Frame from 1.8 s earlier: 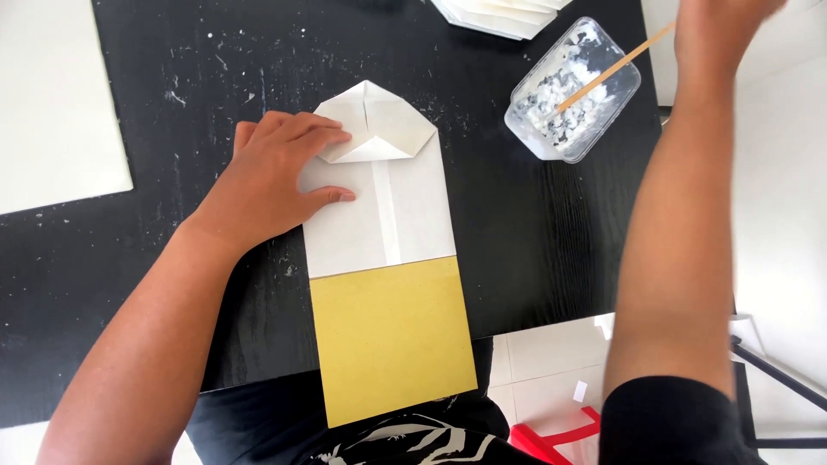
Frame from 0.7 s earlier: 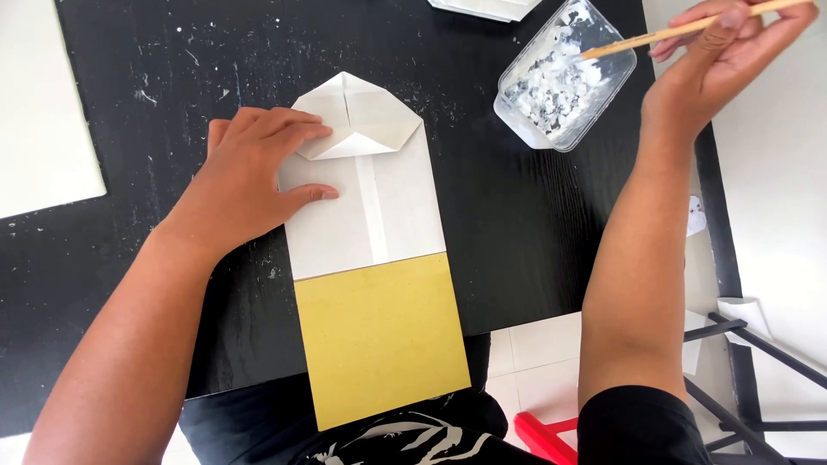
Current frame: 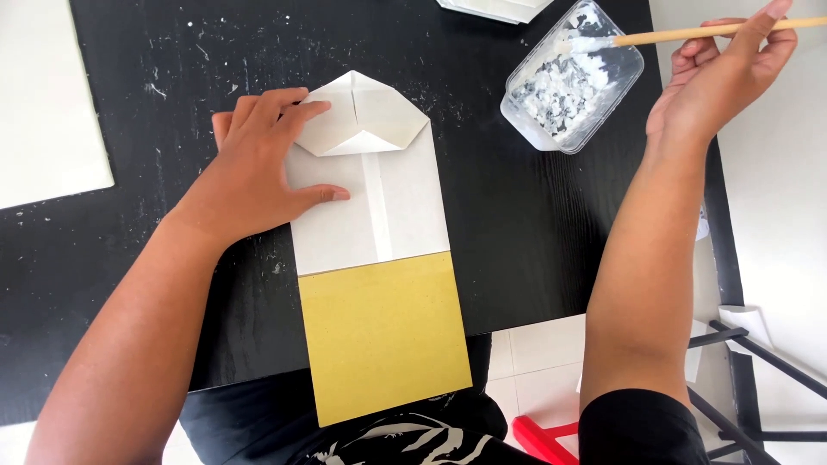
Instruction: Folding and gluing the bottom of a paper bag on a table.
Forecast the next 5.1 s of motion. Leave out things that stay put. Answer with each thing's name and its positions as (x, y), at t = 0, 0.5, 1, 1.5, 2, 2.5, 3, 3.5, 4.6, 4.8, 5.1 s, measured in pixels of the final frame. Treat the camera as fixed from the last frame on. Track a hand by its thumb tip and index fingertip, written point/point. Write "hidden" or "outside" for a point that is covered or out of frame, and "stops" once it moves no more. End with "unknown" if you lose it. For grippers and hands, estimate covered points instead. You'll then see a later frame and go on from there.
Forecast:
wooden glue brush: (704, 32) (686, 32) (659, 35) (651, 41) (650, 40) (674, 39) (644, 44) (667, 46) (681, 49) (701, 48) (686, 44)
left hand: (342, 200)/(328, 109) (352, 213)/(343, 130) (352, 211)/(345, 136) (352, 211)/(344, 130) (353, 213)/(346, 139) (354, 213)/(344, 132) (351, 210)/(351, 135) (352, 209)/(350, 138) stops
right hand: (782, 11)/(744, 29) (748, 16)/outside (713, 16)/outside (712, 14)/outside (707, 20)/outside (746, 17)/(723, 23) (718, 16)/outside (743, 28)/outside (777, 27)/(757, 28) (784, 23)/(776, 25) (768, 21)/(752, 24)

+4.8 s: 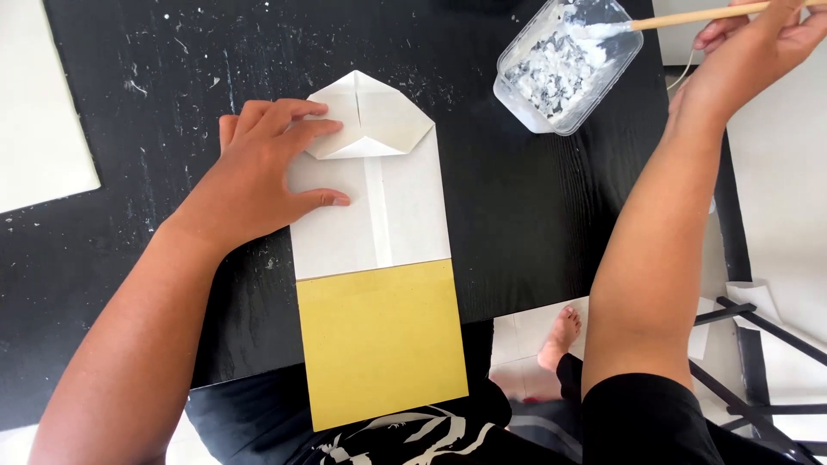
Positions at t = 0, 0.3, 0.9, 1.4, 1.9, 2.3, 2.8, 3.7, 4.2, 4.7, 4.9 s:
wooden glue brush: (704, 15) (688, 13) (622, 32) (570, 47) (529, 62) (496, 82) (494, 80) (499, 74) (501, 82) (508, 95) (507, 86)
left hand: (341, 203)/(337, 132) (341, 203)/(336, 132) (378, 202)/(388, 139) (356, 233)/(376, 164) (357, 253)/(377, 181) (360, 260)/(374, 182) (361, 263)/(372, 183) (359, 263)/(374, 192) (321, 228)/(331, 235) (295, 173)/(322, 162) (284, 165)/(333, 148)
right hand: outside outside outside (674, 7)/outside (565, 33)/(567, 27) (473, 83)/(486, 73) (454, 87)/(468, 80) (461, 85)/(473, 80) (464, 95)/(476, 89) (502, 88)/(512, 80) (474, 95)/(486, 91)

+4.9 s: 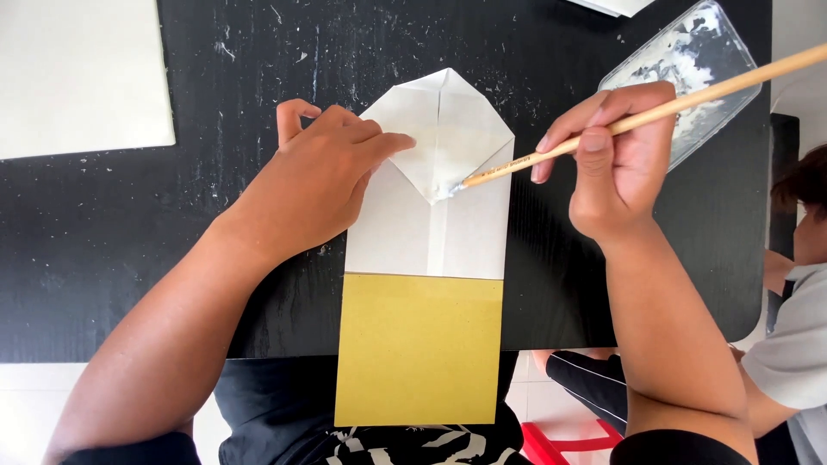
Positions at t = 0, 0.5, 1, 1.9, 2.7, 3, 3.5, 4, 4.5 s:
wooden glue brush: (633, 121) (636, 120) (647, 121) (652, 107) (652, 96) (635, 89) (639, 88) (657, 90) (714, 94)
left hand: (356, 156)/(407, 147) (367, 146)/(421, 137) (366, 144)/(419, 135) (387, 162)/(431, 157) (384, 165)/(429, 158) stops
right hand: (594, 125)/(602, 121) (593, 125)/(601, 120) (620, 123)/(627, 115) (625, 111)/(627, 102) (684, 57)/(678, 68) (641, 61)/(646, 80) (653, 60)/(649, 77) (659, 67)/(657, 77) outside/(786, 61)

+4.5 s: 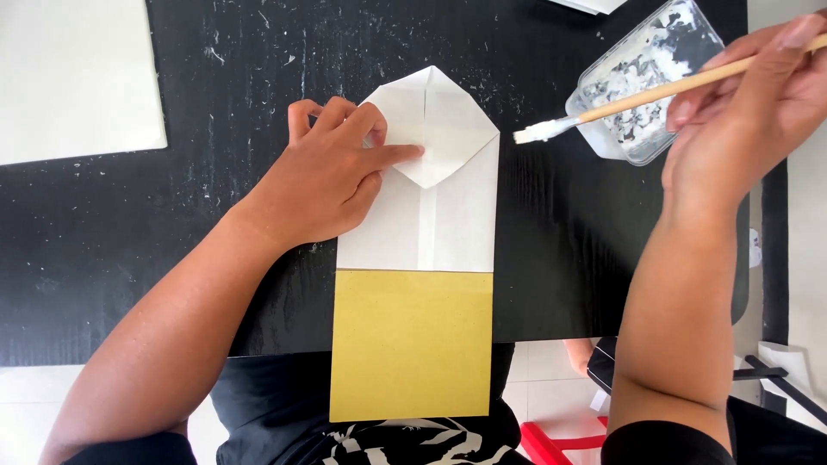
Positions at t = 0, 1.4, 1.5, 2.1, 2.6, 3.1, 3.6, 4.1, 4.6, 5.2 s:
wooden glue brush: (685, 85) (766, 70) (742, 85) stops
left hand: (368, 162)/(416, 159) (401, 172)/(410, 142) (400, 158)/(405, 138) (396, 144)/(408, 127) (397, 162)/(408, 133) (386, 144)/(373, 151) (390, 170)/(383, 150) (393, 174)/(389, 146) (411, 198)/(404, 131) (389, 175)/(366, 161)
right hand: (796, 33)/(749, 51) (824, 70)/outside (541, 138)/(543, 100) (443, 169)/(447, 131) (440, 166)/(423, 132) (445, 154)/(413, 118) (434, 164)/(416, 131) (434, 160)/(410, 127) (456, 162)/(445, 152) (438, 153)/(428, 121)

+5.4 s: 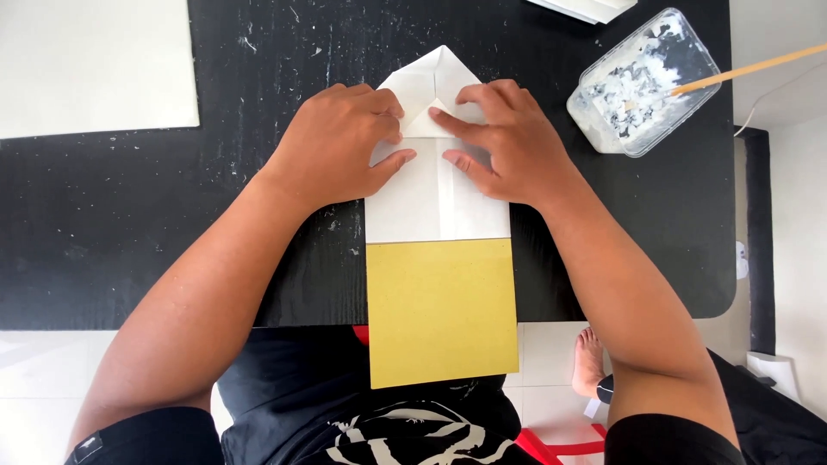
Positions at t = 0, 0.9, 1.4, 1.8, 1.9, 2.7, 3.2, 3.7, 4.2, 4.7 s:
wooden glue brush: (730, 75) (730, 75) (730, 75) (730, 75) (730, 75) (752, 70) (757, 56) (736, 58) (727, 57) (739, 57)
left hand: (409, 154)/(389, 144) (403, 148)/(390, 141) (400, 145)/(388, 140) (397, 144)/(388, 144) (397, 146)/(385, 142) (402, 143)/(408, 132) stops
right hand: (451, 148)/(437, 109) (451, 149)/(436, 111) (452, 147)/(444, 117) (453, 141)/(440, 107) (459, 137)/(450, 105) (823, 49)/(814, 63) (819, 33)/(809, 23) (769, 38)/(752, 44) (760, 36)/(741, 45) (776, 38)/(762, 35)

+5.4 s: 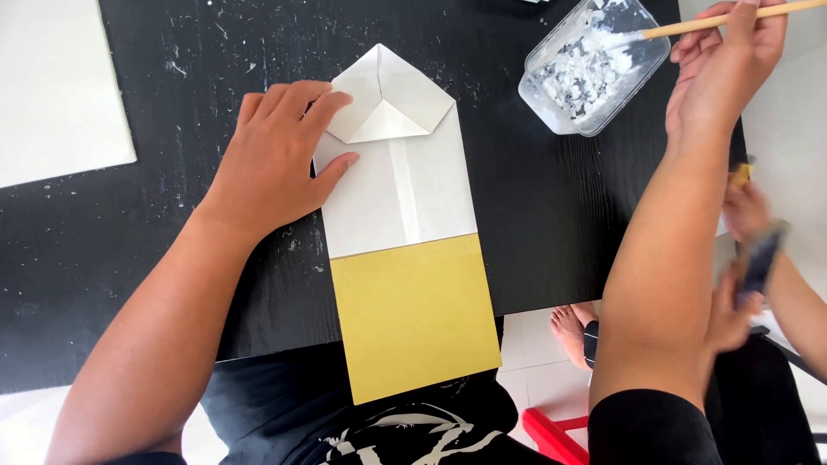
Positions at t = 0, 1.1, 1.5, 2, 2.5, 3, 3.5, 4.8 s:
wooden glue brush: (717, 21) (526, 81) (497, 77) (495, 66) (502, 65) (509, 51) (515, 55) (526, 58)
left hand: (348, 156)/(345, 106) (429, 216)/(420, 133) (430, 218)/(420, 131) (430, 219)/(420, 131) (431, 217)/(421, 131) (431, 217)/(422, 129) (432, 216)/(422, 130) (436, 218)/(418, 122)
right hand: (745, 3)/(733, 2) (465, 82)/(497, 73) (429, 85)/(459, 73) (431, 75)/(459, 62) (431, 70)/(460, 60) (445, 52)/(470, 49) (450, 51)/(479, 51) (455, 54)/(476, 54)

